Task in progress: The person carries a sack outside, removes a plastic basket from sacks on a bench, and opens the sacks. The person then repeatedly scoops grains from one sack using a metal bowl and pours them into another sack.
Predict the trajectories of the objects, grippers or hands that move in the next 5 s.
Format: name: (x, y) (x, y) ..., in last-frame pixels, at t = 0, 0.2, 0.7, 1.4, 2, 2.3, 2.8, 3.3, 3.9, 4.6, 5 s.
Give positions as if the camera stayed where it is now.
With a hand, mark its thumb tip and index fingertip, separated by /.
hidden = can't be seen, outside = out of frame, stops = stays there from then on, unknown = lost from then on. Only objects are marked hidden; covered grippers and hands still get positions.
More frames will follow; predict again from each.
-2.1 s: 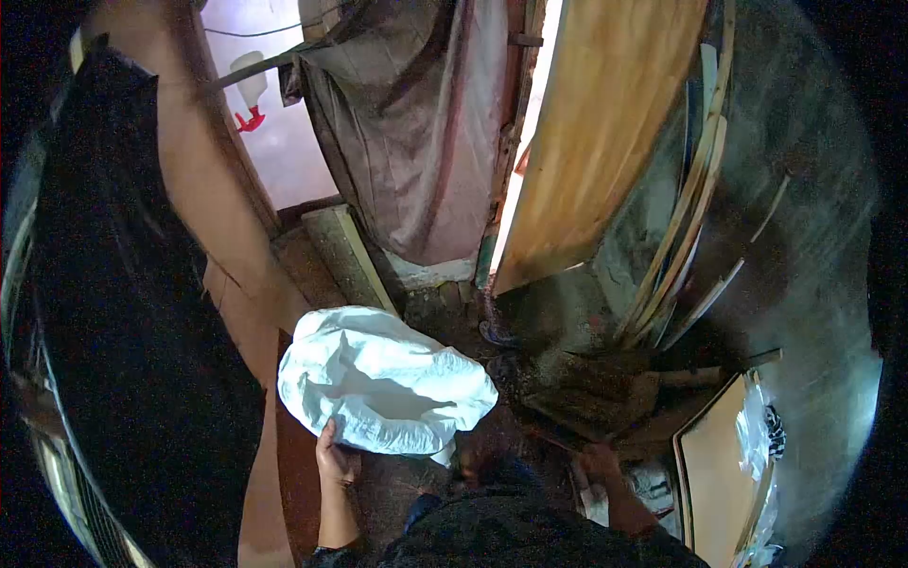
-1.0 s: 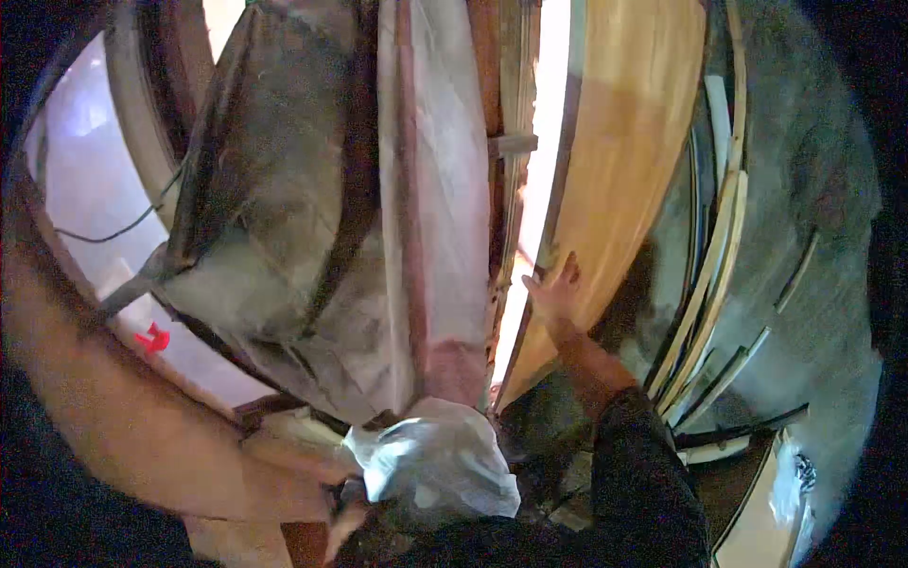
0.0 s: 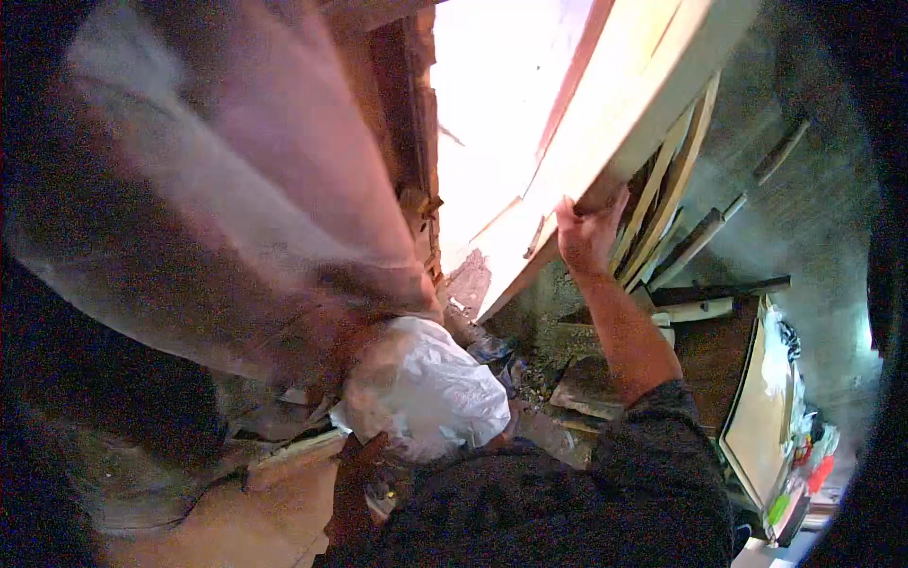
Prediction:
white woven sack with rolled rim: (423, 389) (426, 374) (496, 347) (556, 263) (514, 161) (490, 144) (438, 86) (375, 81) (301, 101) (259, 97) (245, 120)
wooden door: (610, 135) (652, 148) (698, 180) (711, 146) (669, 132) stops
left hand: (377, 438)/(380, 427) (382, 421)/(379, 411) (459, 384)/(451, 367) (520, 291)/(517, 280) (489, 163)/(490, 166) (473, 148)/(469, 152) (422, 105)/(423, 106) (364, 98)/(361, 100) (296, 112)/(294, 120) (253, 95)/(250, 111) (240, 123)/(241, 138)
right hand: (566, 201)/(618, 174) (623, 232)/(647, 208) (692, 262)/(708, 244) (699, 273)/(710, 258) (727, 260)/(745, 257) (633, 177)/(646, 160) (533, 144)/(533, 142) (513, 136)/(512, 138) (434, 87)/(434, 88) (380, 82)/(382, 84) (353, 83)/(353, 84)

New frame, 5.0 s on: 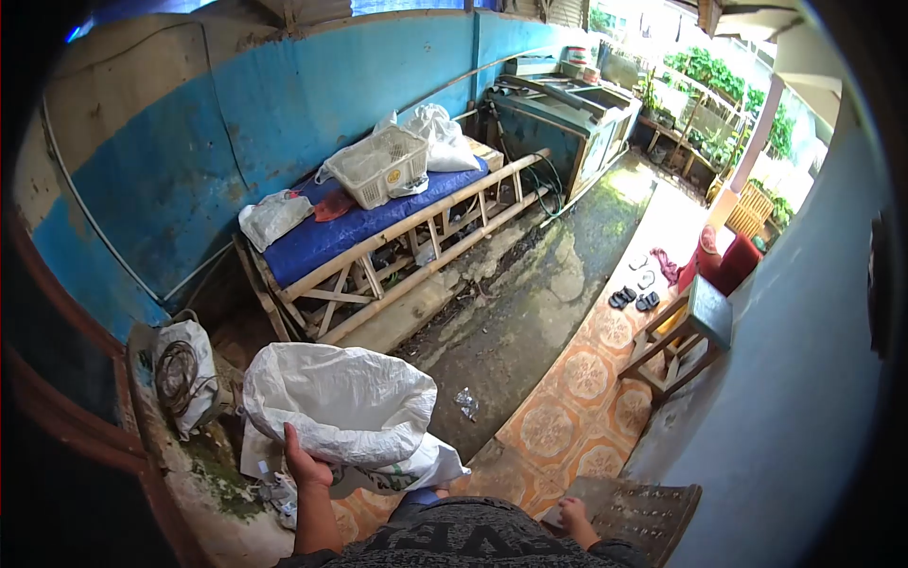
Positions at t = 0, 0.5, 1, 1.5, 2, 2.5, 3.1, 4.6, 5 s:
white woven sack with rolled rim: (345, 408) (342, 356) (363, 323) (356, 291) (321, 250) (303, 237) (303, 211) (280, 250) (281, 226)
white plastic basket: (379, 166) (379, 166) (379, 166) (379, 166) (379, 166) (379, 166) (373, 159) (306, 205) (306, 205)
left hand: (283, 425)/(298, 415) (294, 376)/(306, 373) (317, 342)/(318, 342) (317, 298)/(316, 302) (290, 267)/(294, 276) (281, 231)/(279, 253) (280, 204)/(276, 222) (247, 230)/(246, 257) (252, 191)/(247, 223)
right hand: (558, 501)/(563, 495) (563, 474)/(567, 471) (583, 418)/(583, 418) (567, 360)/(566, 363) (507, 262)/(509, 264) (412, 182)/(413, 195) (395, 170)/(398, 178) (347, 201)/(351, 209) (400, 209)/(405, 210)

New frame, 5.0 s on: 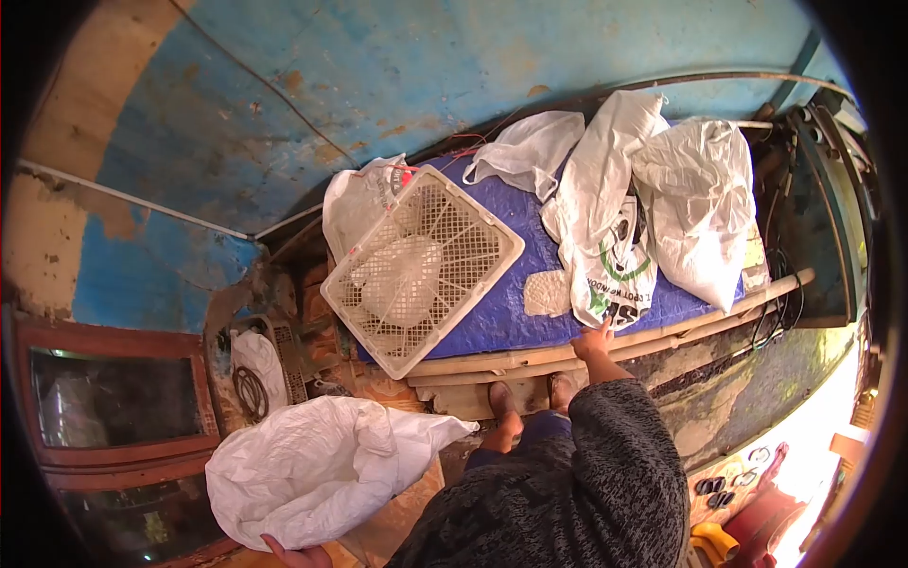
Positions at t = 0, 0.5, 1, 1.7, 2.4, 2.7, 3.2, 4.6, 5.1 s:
white woven sack with rolled rim: (319, 470) (338, 468) (339, 475) (343, 488) (336, 488) (293, 498) hidden (615, 307) (619, 348)
white sack with green and black logo: (602, 216) (595, 204) (587, 126) (338, 155) (434, 235) stops
left hand: (259, 535)/(268, 513) (276, 541)/(280, 515) (305, 549)/(305, 520) (330, 552)/(330, 523) outside/(300, 538) outside unknown
right hand: (570, 340)/(580, 333) (574, 308)/(577, 309) (536, 171)/(541, 164) (287, 272)/(255, 239) (500, 405)/(489, 391) (509, 392)/(502, 373) (826, 429)/(769, 324) (708, 318)/(682, 317) (713, 326)/(732, 305)

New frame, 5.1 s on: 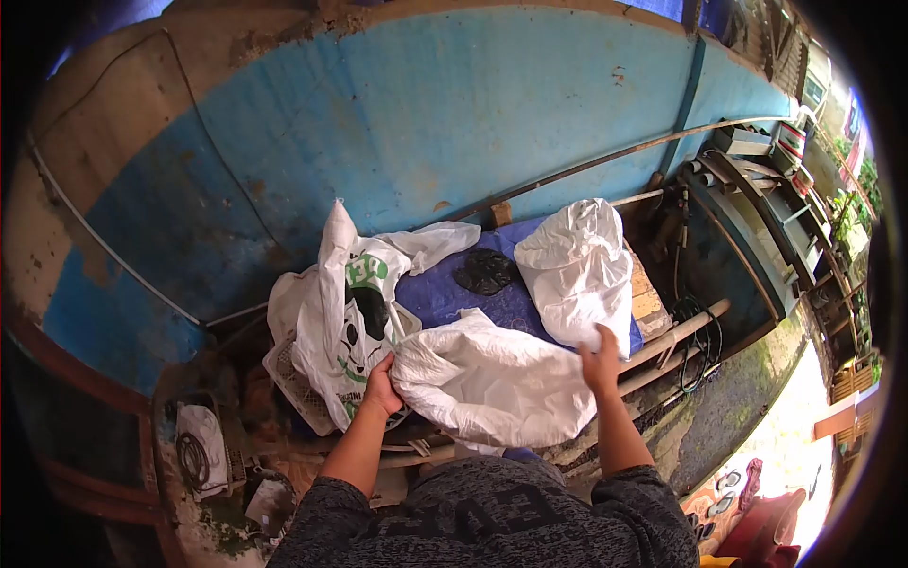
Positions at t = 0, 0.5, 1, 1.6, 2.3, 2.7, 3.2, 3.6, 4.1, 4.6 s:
white woven sack with rolled rim: (492, 381) (488, 387) (472, 345) (461, 334) (471, 332) (488, 306) (479, 327) (472, 321) (464, 317) (474, 322)
left hand: (393, 351)/(414, 350) (389, 345)/(410, 352) (414, 355)/(370, 331) (406, 355)/(375, 329) (389, 350)/(362, 316) (489, 323)/(497, 303) (453, 311)/(440, 299) (444, 346)/(444, 329) (446, 335)/(446, 304) (471, 341)/(467, 320)
right hand: (574, 348)/(593, 330) (536, 330)/(531, 339) (521, 264)/(511, 273) (495, 266)/(504, 246) (522, 353)/(542, 352) (495, 324)/(494, 309) (515, 355)/(507, 344) (470, 292)/(470, 279) (487, 287)/(473, 262) (547, 264)/(541, 234)

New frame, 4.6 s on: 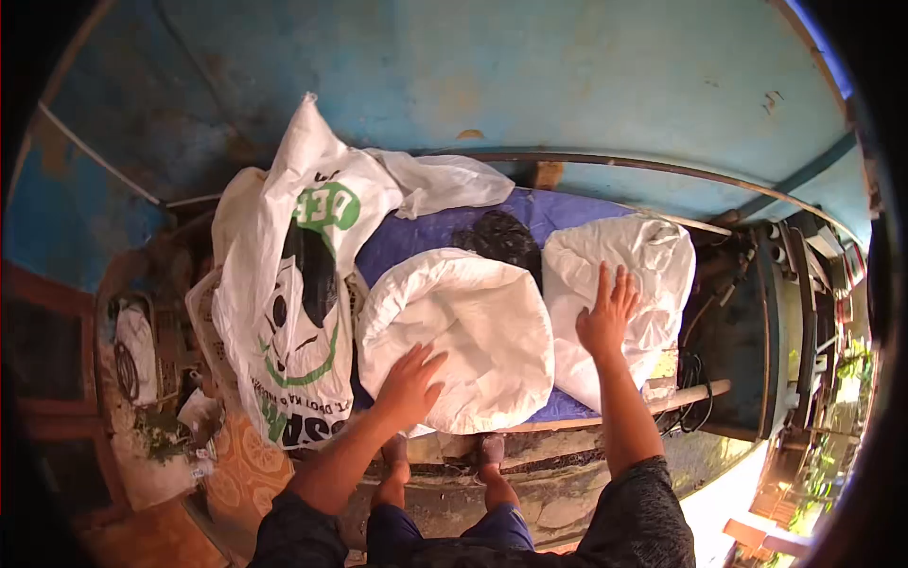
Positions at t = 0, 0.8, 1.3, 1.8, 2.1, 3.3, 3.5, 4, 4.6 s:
white sack of grain: (621, 301) (647, 355) (655, 369) (628, 396) (646, 395) (634, 374) (639, 360) stops
left hand: (440, 385)/(444, 353) (603, 404)/(587, 358) (613, 373)/(604, 342) (598, 455)/(601, 433) (609, 431)/(608, 410) (618, 359)/(612, 360) (583, 285)/(597, 296) (637, 387)/(589, 361) (571, 382)/(570, 367)
right hand: (590, 307)/(604, 264) (630, 455)/(629, 452) (635, 481)/(638, 470) (616, 439)/(628, 427) (654, 442)/(648, 430) (660, 384)/(646, 376) (694, 412)/(682, 397) (696, 373)/(712, 353) (715, 326)/(721, 321)

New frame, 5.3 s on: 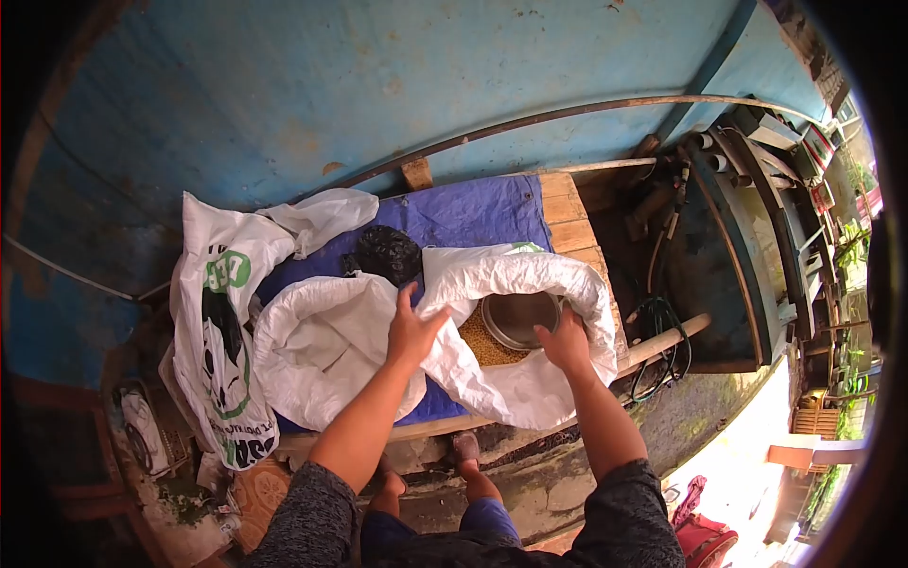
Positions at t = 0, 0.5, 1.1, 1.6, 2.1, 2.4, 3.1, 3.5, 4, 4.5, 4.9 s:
white sack of grain: (518, 334) (511, 334) (510, 340) (516, 345) (518, 347) (518, 348) (493, 343) stops
metal bowl: (519, 317) (531, 307) (504, 321) (492, 334) (490, 350) (496, 350) (441, 422) (309, 376) (277, 363) (299, 366) (543, 397)
left hand: (447, 312)/(412, 288) (440, 345)/(430, 324) (445, 353)/(437, 327) (453, 358)/(447, 331) (455, 364)/(445, 335) (453, 369)/(436, 338) (323, 430)/(313, 417) (311, 428)/(314, 417) (305, 430)/(307, 418) (326, 440)/(301, 423) (459, 435)/(415, 387)
right hand: (541, 326)/(563, 307) (558, 314)/(568, 286) (512, 341)/(531, 299) (486, 356)/(517, 320) (502, 363)/(493, 360) (508, 367)/(499, 360) (503, 446)/(498, 405) (376, 384)/(385, 334) (348, 364)/(311, 341) (380, 380)/(408, 337) (556, 423)/(609, 390)

